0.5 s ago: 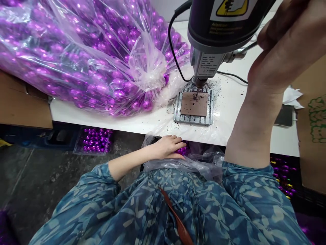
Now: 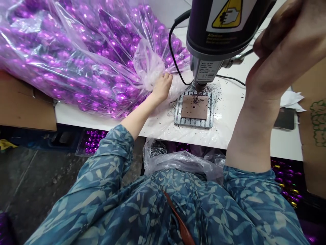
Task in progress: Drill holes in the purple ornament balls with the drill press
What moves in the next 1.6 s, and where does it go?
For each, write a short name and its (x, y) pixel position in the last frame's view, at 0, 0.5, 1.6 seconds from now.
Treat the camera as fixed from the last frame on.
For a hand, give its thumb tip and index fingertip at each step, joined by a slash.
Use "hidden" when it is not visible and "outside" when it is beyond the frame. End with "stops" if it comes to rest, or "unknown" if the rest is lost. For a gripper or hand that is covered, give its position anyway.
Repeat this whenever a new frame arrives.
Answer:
purple ornament ball: hidden (170, 78) (185, 99)
left hand: (168, 86)/(174, 83) (169, 73)/(169, 69) (185, 100)/(182, 92)

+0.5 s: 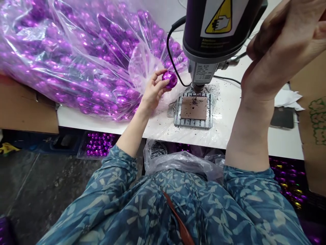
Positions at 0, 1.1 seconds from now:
purple ornament ball: (170, 80) (184, 101)
left hand: (168, 75)/(168, 71) (184, 102)/(181, 93)

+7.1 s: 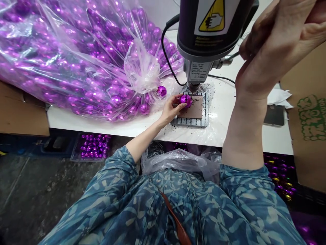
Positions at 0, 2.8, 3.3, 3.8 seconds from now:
purple ornament ball: (161, 91) hidden (168, 89) (179, 99)
left hand: (187, 103)/(183, 95) (165, 94)/(170, 91) (167, 87)/(169, 81) (177, 96)/(177, 95)
right hand: outside/(266, 31) outside/(263, 45) unknown

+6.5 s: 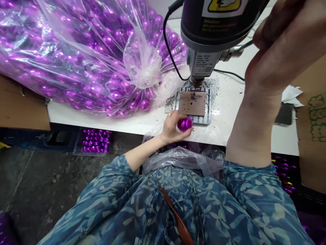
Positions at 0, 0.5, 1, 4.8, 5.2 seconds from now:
left hand: (192, 127)/(186, 119) (178, 105)/(181, 107) (171, 78)/(169, 71) unknown

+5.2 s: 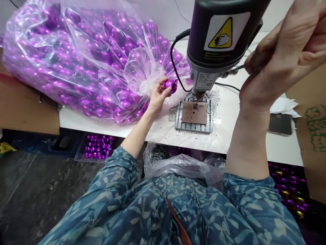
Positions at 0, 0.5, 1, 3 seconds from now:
purple ornament ball: (171, 86) (189, 108) (192, 108) (195, 111)
left hand: (171, 87)/(169, 80) (193, 114)/(188, 102) (194, 115)/(192, 103) (198, 118)/(193, 105)
right hand: outside/(269, 44) (305, 7)/(261, 42) (304, 12)/(262, 42) (301, 11)/(268, 59)

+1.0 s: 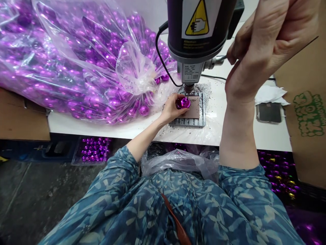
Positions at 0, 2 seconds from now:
right hand: outside/(245, 26) outside/(251, 44)

